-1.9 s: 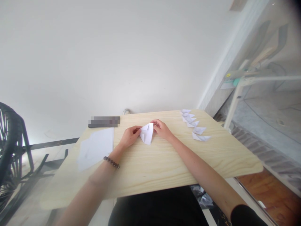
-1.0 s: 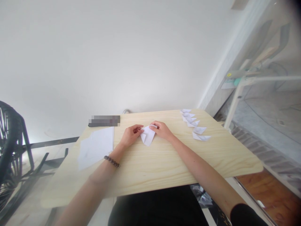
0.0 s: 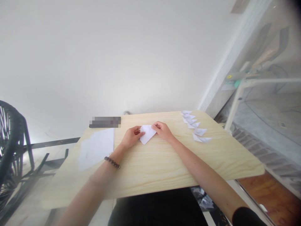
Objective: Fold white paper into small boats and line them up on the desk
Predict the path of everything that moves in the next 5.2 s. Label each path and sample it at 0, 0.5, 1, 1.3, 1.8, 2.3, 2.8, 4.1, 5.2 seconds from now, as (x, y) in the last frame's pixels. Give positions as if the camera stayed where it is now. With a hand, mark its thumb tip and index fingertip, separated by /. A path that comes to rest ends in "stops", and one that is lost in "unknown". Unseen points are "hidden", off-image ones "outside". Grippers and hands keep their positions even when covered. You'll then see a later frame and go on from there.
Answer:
right hand: (153, 127)/(153, 129) (153, 127)/(153, 129) (153, 127)/(153, 129) (152, 127)/(152, 129) (152, 128)/(152, 129) (150, 132)/(149, 126) (150, 132)/(149, 127) (149, 135)/(147, 131) (152, 131)/(150, 126)

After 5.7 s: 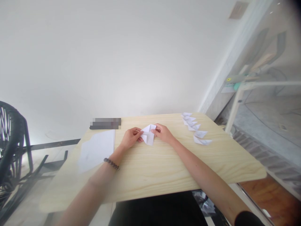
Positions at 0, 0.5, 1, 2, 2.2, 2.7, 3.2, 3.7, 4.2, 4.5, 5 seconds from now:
partly folded white paper: (148, 134) (147, 133) (146, 128) (145, 126) (145, 127) stops
left hand: (144, 132)/(143, 133) (143, 131)/(141, 132) (141, 130)/(139, 128) (143, 132)/(141, 130) (144, 136)/(144, 132) (146, 138)/(145, 136) (143, 134)/(144, 134) (146, 137)/(144, 137) (146, 138)/(146, 138) (146, 136)/(146, 137) (145, 136)/(145, 135)
right hand: (153, 131)/(152, 131) (153, 130)/(153, 123) (149, 141)/(148, 135) (151, 133)/(151, 133) (153, 130)/(152, 130) (151, 133)/(151, 134) (150, 134)/(150, 133) (150, 134)/(150, 132) (150, 131)/(151, 132) (150, 131)/(151, 132) (149, 137)/(149, 135)

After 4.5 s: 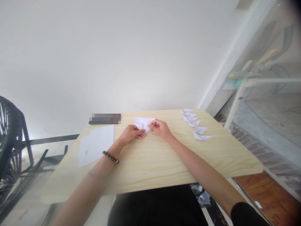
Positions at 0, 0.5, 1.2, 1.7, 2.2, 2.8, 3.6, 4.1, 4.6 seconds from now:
right hand: (150, 126)/(151, 127) (148, 133)/(148, 130) (149, 129)/(150, 128) (148, 129)/(150, 128) (147, 129)/(150, 125) (148, 128)/(152, 119) (151, 125)/(147, 123) (150, 125)/(148, 128) (151, 123)/(152, 128)

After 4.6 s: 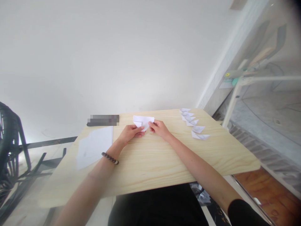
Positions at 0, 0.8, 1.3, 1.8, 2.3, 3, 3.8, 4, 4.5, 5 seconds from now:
partly folded white paper: (143, 122) (145, 128) (145, 128) (145, 127) (146, 127) (146, 128) stops
left hand: (143, 128)/(144, 130) (142, 132)/(140, 126) (147, 132)/(142, 130) (146, 131)/(142, 130) (147, 132)/(142, 129) (144, 131)/(142, 125) (145, 134)/(142, 127) stops
right hand: (149, 123)/(150, 129) (150, 128)/(153, 120) (149, 130)/(150, 129) (150, 129)/(150, 129) (150, 129)/(150, 128) (150, 130)/(151, 123) (149, 133)/(150, 125) stops

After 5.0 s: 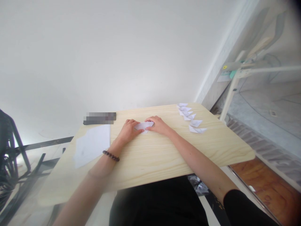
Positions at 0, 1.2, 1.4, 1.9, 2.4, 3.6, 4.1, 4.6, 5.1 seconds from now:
left hand: (143, 130)/(141, 125) (144, 130)/(143, 127) (144, 130)/(143, 129) (138, 128)/(137, 129) (140, 129)/(140, 124) (139, 125)/(138, 125) (142, 127)/(139, 122) (142, 126)/(141, 126) (142, 126)/(142, 125)
right hand: (147, 129)/(145, 122) (148, 128)/(144, 127) (148, 128)/(144, 128) (151, 124)/(152, 127) (147, 128)/(147, 123) (148, 126)/(147, 119) (147, 122)/(147, 125) (146, 124)/(148, 126) (149, 124)/(151, 126)

